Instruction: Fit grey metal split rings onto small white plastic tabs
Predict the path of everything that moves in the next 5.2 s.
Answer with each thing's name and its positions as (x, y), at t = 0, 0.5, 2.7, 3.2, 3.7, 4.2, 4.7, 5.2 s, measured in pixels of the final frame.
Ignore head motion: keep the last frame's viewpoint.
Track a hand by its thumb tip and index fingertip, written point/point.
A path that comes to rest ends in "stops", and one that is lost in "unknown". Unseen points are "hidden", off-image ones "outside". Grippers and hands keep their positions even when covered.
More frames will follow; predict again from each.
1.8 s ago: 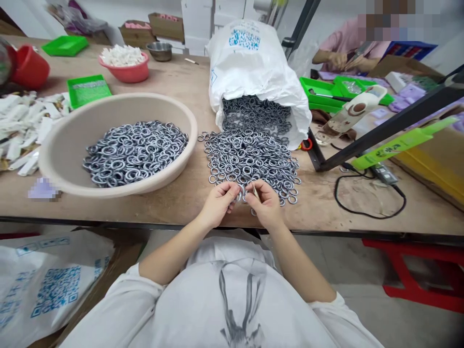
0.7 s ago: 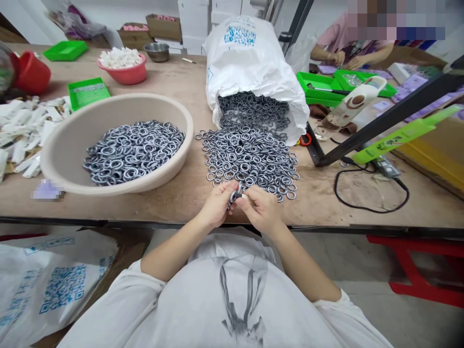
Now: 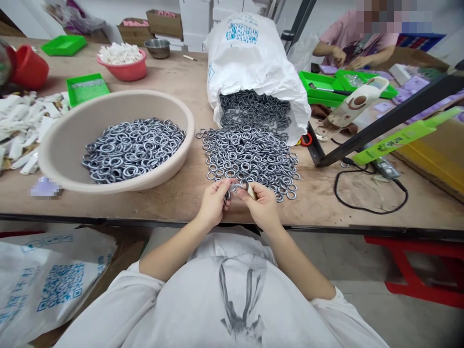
small white plastic tab: (251, 191) (254, 195) hidden hidden hidden (276, 165) (270, 174) (265, 179)
small bunch of grey rings: hidden hidden hidden hidden hidden (254, 162) (251, 170) (251, 175)
left hand: (232, 179)/(235, 184) (239, 185)/(241, 182) (160, 147)/(152, 144) (233, 146)/(234, 144) (240, 136)/(239, 138) (258, 159)/(252, 159) (254, 171)/(247, 168) (252, 178)/(247, 173)
right hand: (238, 190)/(239, 195) (240, 191)/(240, 195) (340, 144)/(316, 155) (284, 168)/(273, 174) unknown

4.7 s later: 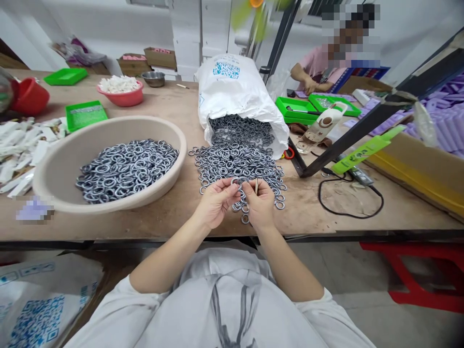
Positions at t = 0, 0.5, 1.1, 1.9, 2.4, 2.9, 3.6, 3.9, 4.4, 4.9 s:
small white plastic tab: (257, 187) (252, 191) (254, 186) (246, 188) (241, 199) (240, 200) (239, 202) (244, 199) (257, 189) (262, 187)
small bunch of grey rings: (239, 184) (239, 188) (239, 195) (237, 195) (236, 198) (235, 203) (233, 199) (234, 196) (233, 200) (236, 200)
left hand: (240, 185)/(235, 182) (239, 191)/(236, 187) (244, 203)/(240, 199) (242, 200)/(241, 198) (236, 201)/(234, 201) (240, 207)/(234, 206) (232, 194)/(230, 196) (233, 193)/(231, 193) (238, 198)/(231, 199) (238, 195)/(231, 199)
right hand: (242, 183)/(247, 189) (236, 191)/(243, 196) (242, 187)/(238, 190) (237, 188)/(237, 188) (238, 201)/(242, 212) (246, 191)/(250, 205) (233, 204)/(238, 215) (240, 202)/(240, 206) (243, 187)/(245, 186) (238, 202)/(242, 210)

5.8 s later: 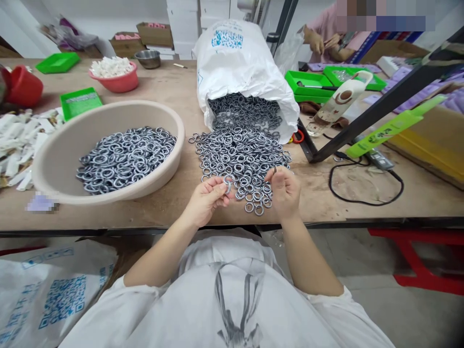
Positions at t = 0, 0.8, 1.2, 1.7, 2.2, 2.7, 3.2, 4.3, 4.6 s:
small white plastic tab: (276, 171) (245, 188) (240, 195) (237, 198) (233, 179) (222, 183) (236, 176) (232, 182) (234, 183)
small bunch of grey rings: (228, 186) (232, 190) (232, 192) (229, 196) (202, 192) (194, 191) (207, 193) (224, 189) (225, 189)
left hand: (230, 186)/(229, 182) (235, 182)/(233, 194) (228, 181)/(227, 198) (228, 181)/(226, 197) (203, 178)/(203, 187) (194, 169)/(195, 183) (214, 177)/(216, 184) (229, 173)/(226, 187) (232, 180)/(228, 190)
right hand: (267, 171)/(264, 182) (232, 188)/(236, 188) (228, 192)/(231, 187) (228, 202)/(238, 210) (228, 184)/(232, 178) (221, 189)/(222, 183) (226, 178)/(224, 182) (229, 184)/(231, 194) (230, 182)/(235, 194)

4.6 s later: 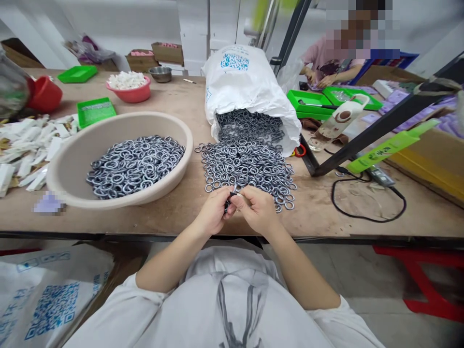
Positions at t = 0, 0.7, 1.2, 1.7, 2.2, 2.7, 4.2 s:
small white plastic tab: (238, 193) (277, 176) (273, 173) (276, 173) (258, 187) (259, 188) (245, 180)
small bunch of grey rings: (229, 199) (218, 199) (223, 203) (240, 179) (248, 188) (246, 196) (237, 188)
left hand: (237, 190)/(232, 200) (224, 188)/(227, 191) (237, 189)/(229, 190) (257, 179)/(252, 176) (252, 184)/(246, 194) (254, 191)/(247, 200) (248, 173)/(241, 187)
right hand: (235, 193)/(239, 204) (266, 176)/(274, 172) (269, 173)/(269, 173) (262, 170)/(261, 175) (248, 182)/(248, 194) (248, 189)/(246, 189) (244, 178)/(250, 193)

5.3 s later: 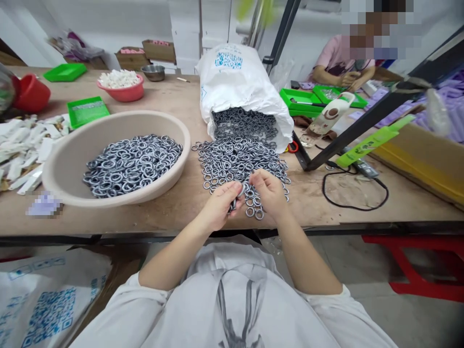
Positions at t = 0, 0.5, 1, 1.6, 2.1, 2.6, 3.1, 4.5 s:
small white plastic tab: hidden (264, 168) (265, 160) (251, 175) (255, 174) (243, 188) hidden (258, 176)
small bunch of grey rings: (235, 200) (233, 203) (145, 131) hidden hidden hidden hidden hidden
small bunch of grey rings: hidden hidden hidden hidden (244, 177) (237, 186) (236, 185) (245, 176)
left hand: (245, 182)/(239, 195) (242, 189)/(238, 199) (162, 140)/(166, 145) (235, 169)/(229, 179) (246, 171)/(240, 188) (239, 169)/(237, 186) (239, 169)/(230, 187) (248, 171)/(246, 184)
right hand: (249, 176)/(248, 185) (256, 164)/(258, 175) (260, 161)/(261, 167) (243, 177)/(248, 186) (246, 173)/(243, 176) (236, 188)/(245, 199) (234, 184)/(242, 198) (245, 171)/(244, 176)

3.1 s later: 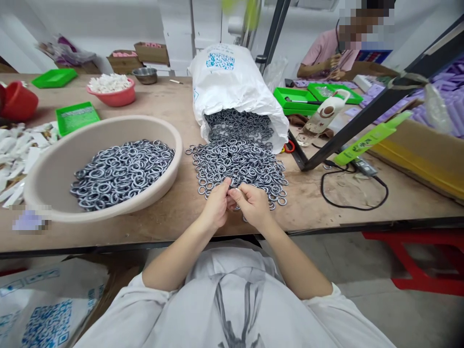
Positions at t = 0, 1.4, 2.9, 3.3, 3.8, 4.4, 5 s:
small white plastic tab: hidden (253, 181) (223, 165) (240, 180) (249, 178) (240, 166) (232, 157)
small bunch of grey rings: (231, 191) (239, 182) (207, 193) (230, 181) (232, 186) (238, 199) (208, 196)
left hand: (233, 174)/(225, 194) (242, 177)/(241, 190) (210, 181)/(212, 186) (230, 176)/(228, 187) (236, 179)/(231, 192) (239, 189)/(233, 203) (214, 181)/(215, 184)
right hand: (229, 190)/(238, 204) (239, 177)/(239, 181) (222, 169)/(224, 168) (230, 177)/(230, 181) (238, 179)/(239, 187) (245, 171)/(251, 186) (227, 163)/(231, 165)

